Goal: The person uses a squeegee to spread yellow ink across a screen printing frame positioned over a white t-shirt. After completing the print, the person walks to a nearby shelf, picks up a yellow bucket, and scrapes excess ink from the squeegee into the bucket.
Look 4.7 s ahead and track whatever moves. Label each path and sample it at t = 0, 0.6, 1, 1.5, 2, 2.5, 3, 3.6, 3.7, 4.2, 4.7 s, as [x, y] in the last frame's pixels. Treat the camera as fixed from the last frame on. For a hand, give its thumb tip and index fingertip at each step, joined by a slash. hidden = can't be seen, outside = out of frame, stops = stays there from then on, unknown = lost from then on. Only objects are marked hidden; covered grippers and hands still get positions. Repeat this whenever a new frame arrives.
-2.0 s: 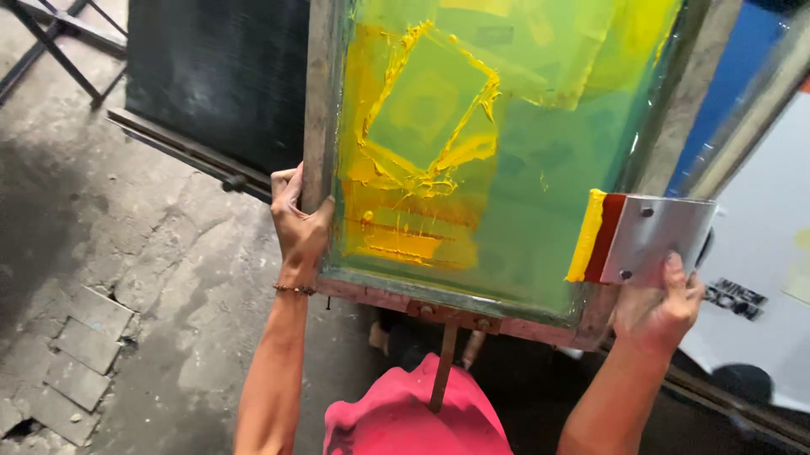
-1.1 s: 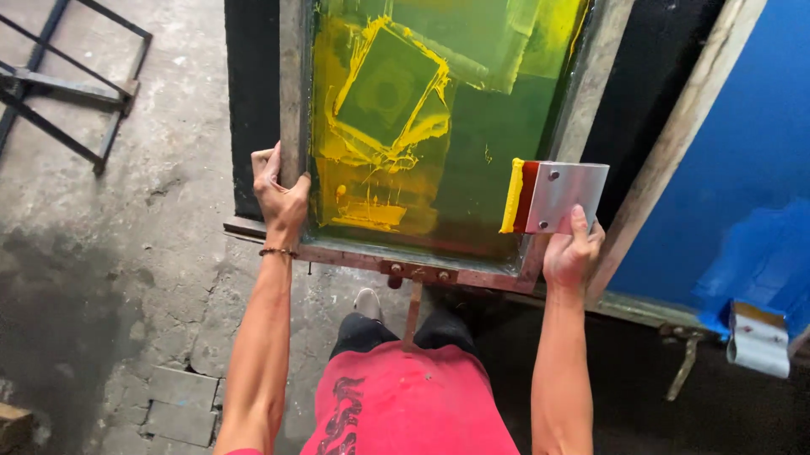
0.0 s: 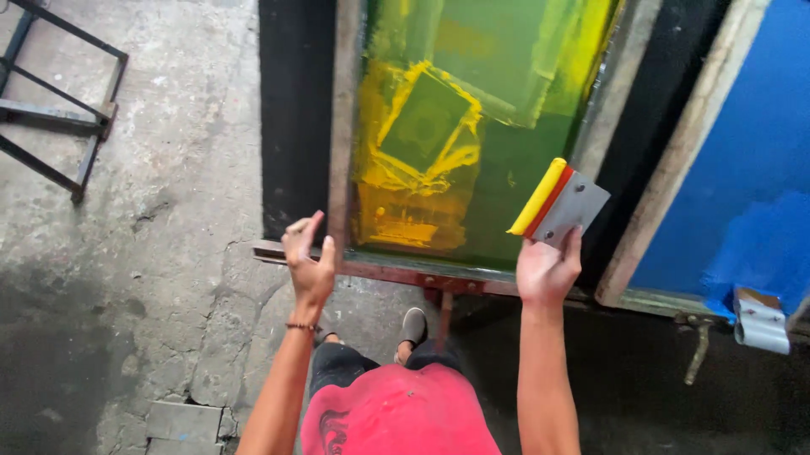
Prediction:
metal squeegee with yellow-inked blade: [561, 205] [200, 133] outside outside outside outside outside outside outside outside outside
left hand: [329, 240]/[322, 211] [91, 230]/[86, 207] [23, 105]/[21, 83] outside outside outside outside outside outside outside outside
right hand: [584, 222]/[571, 209] [215, 168]/[198, 169] [133, 42]/[117, 40] outside outside outside outside outside outside outside outside

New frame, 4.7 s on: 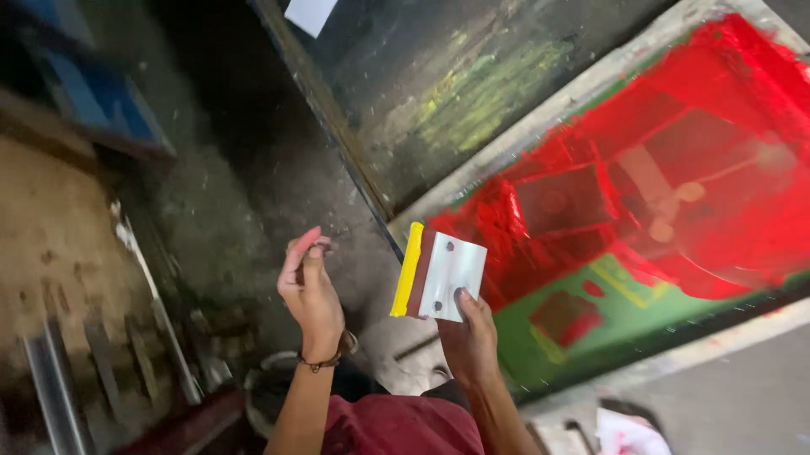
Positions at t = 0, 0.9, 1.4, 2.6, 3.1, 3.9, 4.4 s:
metal squeegee with yellow-inked blade: [439, 274] outside outside outside outside outside outside
left hand: [314, 249]/[321, 232] [56, 3]/outside outside outside outside outside outside
right hand: [459, 292]/[438, 284] outside outside outside outside outside outside

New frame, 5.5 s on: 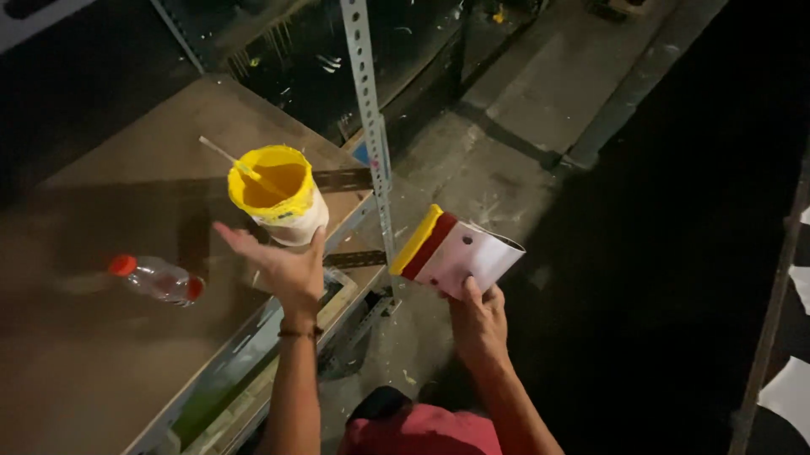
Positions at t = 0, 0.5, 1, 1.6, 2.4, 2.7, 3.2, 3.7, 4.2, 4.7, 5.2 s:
metal squeegee with yellow-inked blade: [457, 255] [477, 247] [495, 256] [491, 266] [470, 243] [514, 230] [517, 257] [530, 263] [527, 257] [528, 274] [497, 280]
small bucket of yellow ink with stir stick: [278, 193] [301, 213] [392, 295] [391, 286] [391, 298] [381, 296] [400, 298] [403, 301] [410, 296] [405, 302] [403, 314]
left hand: [323, 228]/[218, 224] [355, 251]/[239, 225] [419, 353]/[346, 281] [406, 347]/[346, 266] [421, 362]/[348, 276] [401, 353]/[347, 281] [429, 338]/[364, 274] [442, 348]/[370, 288] [445, 348]/[376, 278] [427, 351]/[391, 299] [432, 357]/[391, 295]
right hand: [469, 280]/[461, 292] [466, 259]/[471, 260] [489, 264]/[502, 249] [485, 274]/[484, 252] [484, 252]/[488, 230] [516, 241]/[529, 245] [505, 268]/[496, 253] [527, 273]/[533, 259] [512, 270]/[516, 245] [520, 284]/[529, 268] [490, 289]/[494, 283]

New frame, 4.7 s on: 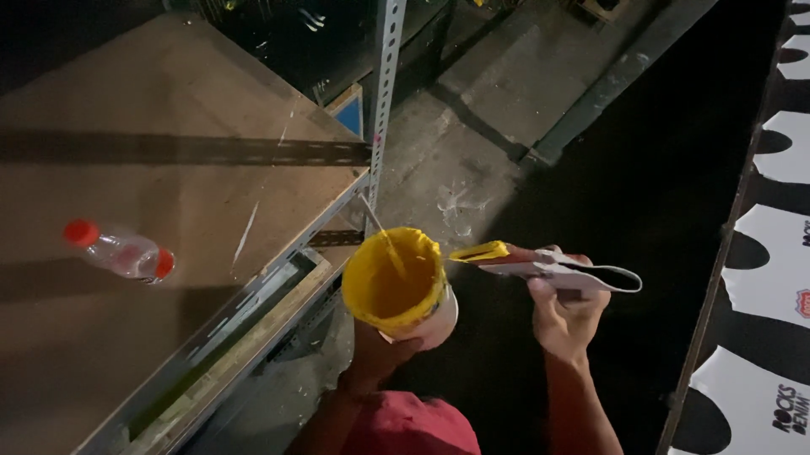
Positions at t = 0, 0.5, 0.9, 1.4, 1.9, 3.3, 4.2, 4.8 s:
metal squeegee with yellow-inked blade: [542, 267] [511, 272] [522, 267] [540, 260] [528, 268] [548, 270] [515, 262] [556, 248]
small bucket of yellow ink with stir stick: [399, 287] [395, 299] [410, 313] [425, 294] [425, 279] [425, 286] [415, 297] [421, 317]
left hand: [422, 338]/[384, 283] [426, 344]/[384, 280] [434, 356]/[385, 281] [452, 351]/[386, 267] [426, 321]/[407, 257] [443, 355]/[382, 262] [435, 365]/[404, 275] [427, 378]/[388, 275]
right hand: [535, 277]/[541, 261] [505, 281]/[507, 274] [521, 262]/[536, 269] [527, 265]/[544, 250] [512, 269]/[524, 254] [534, 277]/[554, 259] [511, 262]/[524, 244] [558, 262]/[558, 236]

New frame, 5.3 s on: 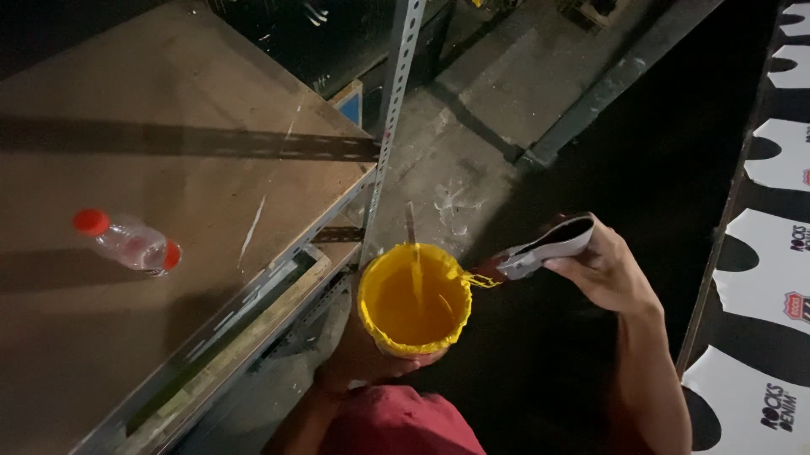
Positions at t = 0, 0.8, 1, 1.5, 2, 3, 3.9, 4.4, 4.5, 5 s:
metal squeegee with yellow-inked blade: [534, 253] [520, 256] [493, 258] [539, 244] [474, 259] [447, 303] [413, 286] [427, 273] [425, 269] [383, 270]
small bucket of yellow ink with stir stick: [414, 301] [461, 316] [398, 287] [385, 305] [372, 329] [388, 324] [363, 312] [340, 308] [339, 307] [320, 301]
left hand: [415, 371]/[415, 274] [456, 377]/[413, 275] [382, 300]/[389, 271] [413, 350]/[374, 272] [406, 363]/[360, 282] [400, 381]/[342, 299] [372, 373]/[316, 289] [366, 364]/[288, 290] [368, 361]/[285, 292] [365, 353]/[277, 286]
right hand: [548, 265]/[548, 237] [509, 245]/[492, 219] [500, 244]/[506, 206] [555, 254]/[565, 240] [499, 253]/[510, 243] [481, 296]/[467, 283] [446, 280]/[431, 265] [462, 277]/[452, 270] [469, 267]/[456, 254] [410, 265]/[406, 264]

